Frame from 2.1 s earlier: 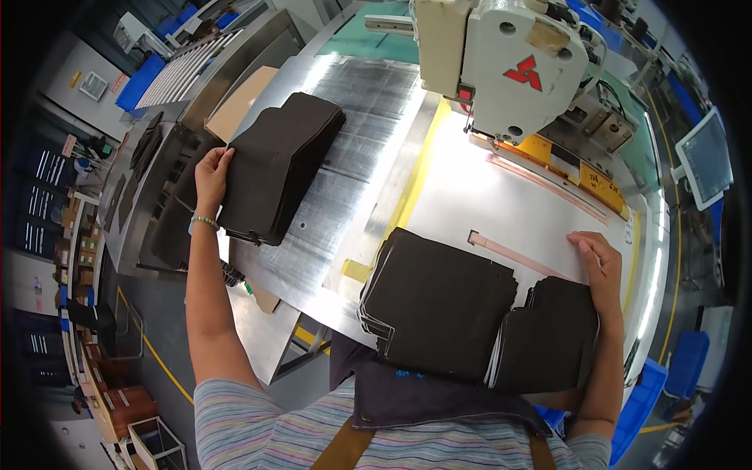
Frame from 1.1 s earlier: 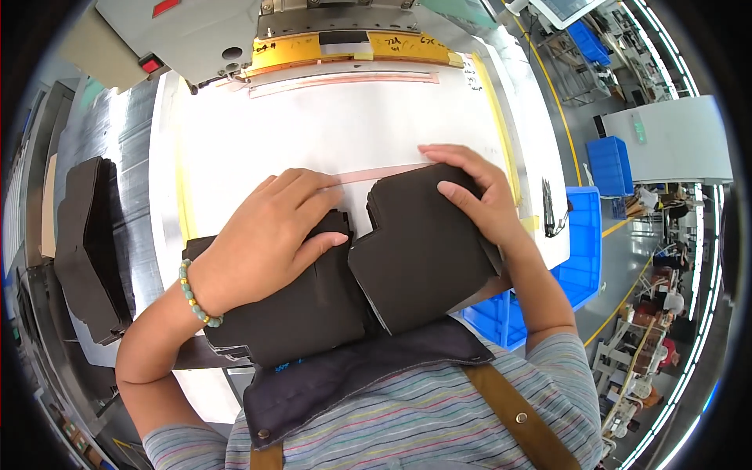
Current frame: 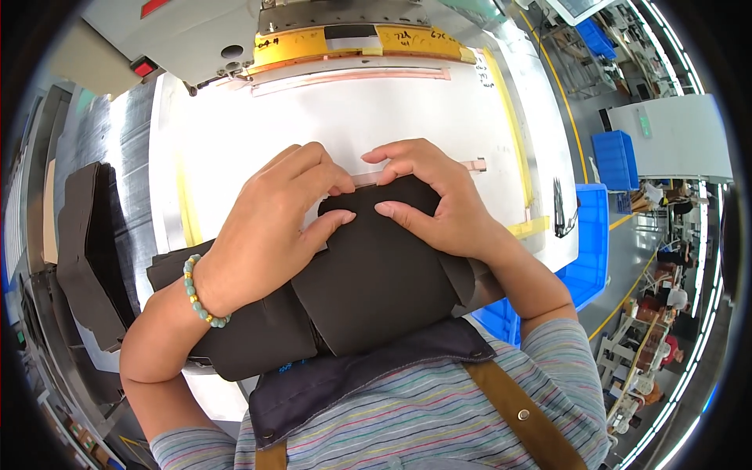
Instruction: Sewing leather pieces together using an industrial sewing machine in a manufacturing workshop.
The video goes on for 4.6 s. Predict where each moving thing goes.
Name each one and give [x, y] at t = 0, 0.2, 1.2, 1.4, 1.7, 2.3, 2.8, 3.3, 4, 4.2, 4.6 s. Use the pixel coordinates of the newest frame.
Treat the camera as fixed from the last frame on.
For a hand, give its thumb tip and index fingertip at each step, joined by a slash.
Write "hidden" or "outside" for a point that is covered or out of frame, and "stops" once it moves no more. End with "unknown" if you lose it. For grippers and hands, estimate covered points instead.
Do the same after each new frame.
black leather piece with narrow tab: [378, 270] [379, 271] [385, 276] [435, 263] [479, 115] [397, 68] [348, 63] [339, 65] [325, 69] [315, 72] [311, 72]
stack of black leather pieces: [378, 275] [379, 275] [388, 262] stops
left hand: [338, 216]/[342, 192] [338, 219]/[343, 193] [365, 246]/[344, 230] [372, 268]/[343, 234] [360, 247]/[352, 228] [362, 135]/[370, 89] [313, 139]/[306, 83] [315, 142]/[306, 87] [318, 144]/[311, 97] [321, 152]/[321, 111] [313, 148]/[308, 108]
right hand: [382, 213]/[390, 189] [384, 211]/[393, 190] [409, 211]/[415, 204] [501, 184]/[516, 173] [516, 84]/[509, 80] [418, 8]/[406, 4] [463, 70]/[458, 59] [393, 121]/[382, 78] [371, 120]/[364, 82] [370, 123]/[358, 82] [367, 126]/[352, 82]

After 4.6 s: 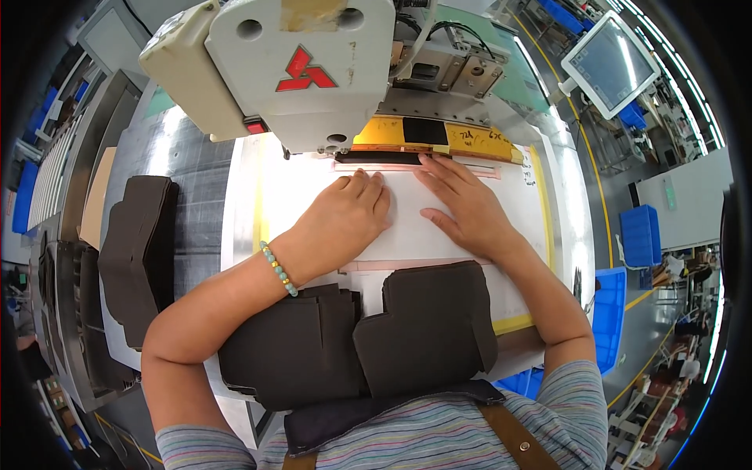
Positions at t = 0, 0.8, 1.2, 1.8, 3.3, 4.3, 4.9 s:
black leather piece with narrow tab: [388, 156] [399, 157] [398, 157] [421, 137] stops
notched black leather piece: [291, 347] [291, 347] [291, 347] [291, 347] [298, 352] [398, 211] [401, 209]
left hand: [378, 225]/[381, 189] [370, 213]/[371, 176] [370, 212]/[369, 175] [373, 213]/[367, 178] [302, 309]/[299, 300] [338, 224]/[347, 187] [340, 223]/[346, 183]
right hand: [427, 213]/[420, 171] [441, 198]/[441, 175] [439, 199]/[438, 177] [434, 208]/[431, 198] [333, 314]/[333, 302] [427, 165]/[436, 169] [427, 162]/[433, 162]

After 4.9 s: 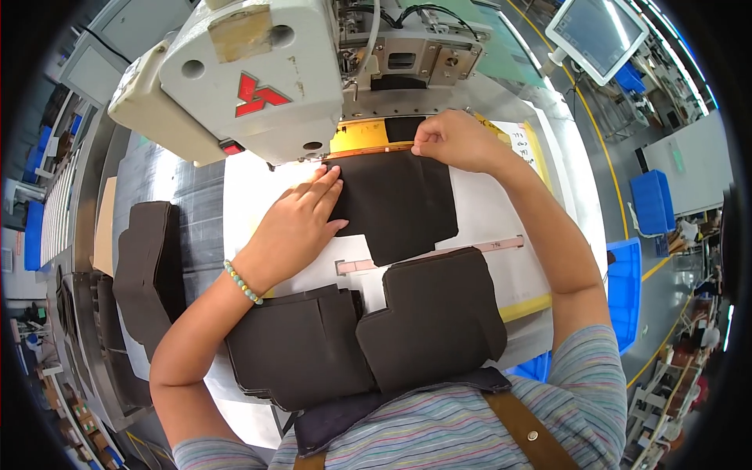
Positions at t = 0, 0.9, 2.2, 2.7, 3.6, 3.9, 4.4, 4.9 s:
notched black leather piece: [395, 203] [391, 204] [386, 205] [376, 204] [390, 202] stops
right hand: [416, 152]/[423, 151] [416, 182]/[405, 163] [428, 206]/[415, 171] [414, 220]/[402, 178] [430, 215]/[417, 172] [432, 213]/[420, 172] [437, 213]/[424, 178] [438, 211]/[424, 177]

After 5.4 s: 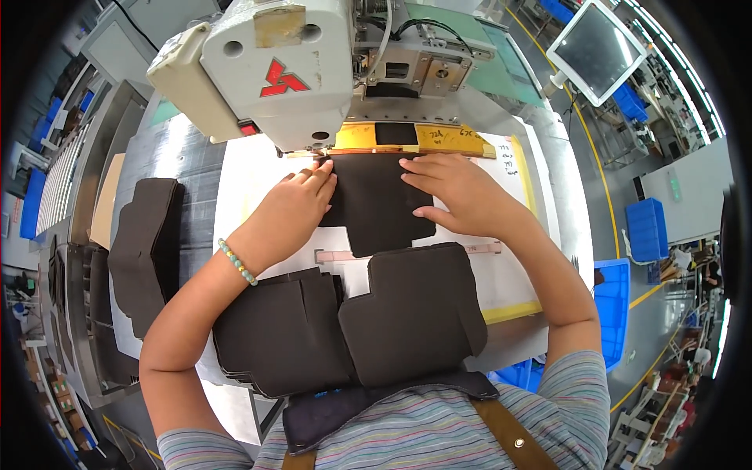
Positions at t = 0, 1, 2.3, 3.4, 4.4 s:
left hand: [325, 209]/[330, 179] [380, 214]/[385, 176] [385, 217]/[395, 177] [393, 219]/[399, 174] [397, 220]/[398, 177]
right hand: [422, 213]/[408, 178] [407, 215]/[394, 180] [418, 229]/[415, 180] [416, 231]/[410, 178] [420, 215]/[416, 182]

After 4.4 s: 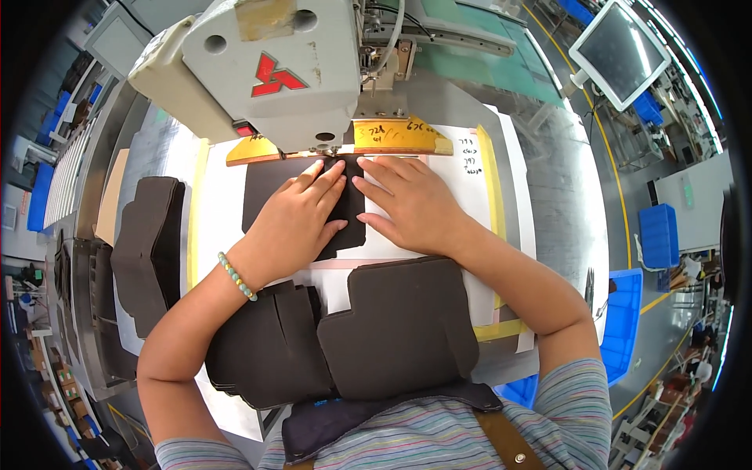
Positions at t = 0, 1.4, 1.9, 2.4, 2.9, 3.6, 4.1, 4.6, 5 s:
black leather piece with narrow tab: [348, 135] [348, 135] [348, 135] [348, 135] [348, 135] [238, 158] [137, 155] [138, 209] [135, 209]
notched black leather piece: [304, 207] [301, 209] [305, 210] [306, 207] [308, 205] [202, 227] [116, 247] [127, 277] [127, 275]
right hand: [366, 218]/[360, 183] [376, 215]/[362, 181] [385, 219]/[374, 189] [415, 250]/[399, 234] [384, 251]/[376, 211] [395, 254]/[389, 228] [403, 253]/[395, 230] [401, 249]/[394, 228] [400, 248]/[395, 228]

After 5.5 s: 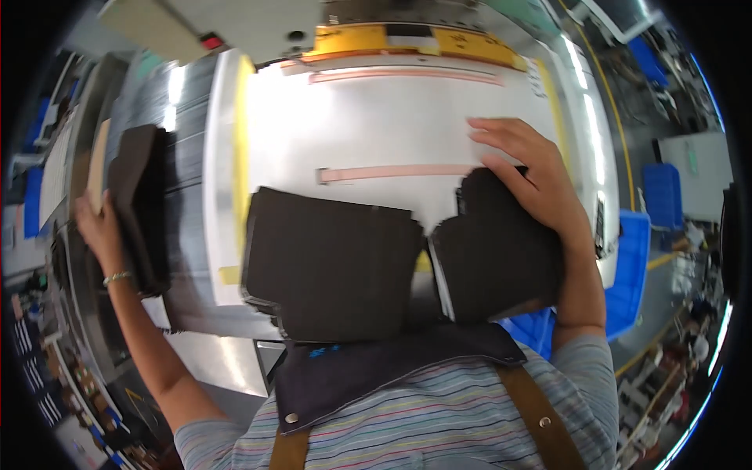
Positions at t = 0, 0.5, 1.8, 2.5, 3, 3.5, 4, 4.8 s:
black leather piece with narrow tab: [496, 250] [498, 254] [467, 267] [597, 50] [582, 55] [526, 72] [460, 64] [408, 61]
stack of black leather pieces: [493, 254] [495, 257] [469, 248] stops
left hand: [102, 191]/[92, 189] [378, 248]/[389, 193] [421, 232]/[430, 181] [420, 245]/[438, 171] [416, 242]/[433, 169] [417, 240]/[437, 169] [421, 149]/[442, 100] [388, 133]/[387, 82]
right hand: [488, 159]/[479, 137] [475, 206]/[469, 167] [445, 207]/[454, 195] [614, 39]/[618, 38] [631, 61]/[621, 54] [544, 55]/[540, 52] [499, 16]/[486, 10] [469, 113]/[451, 85]

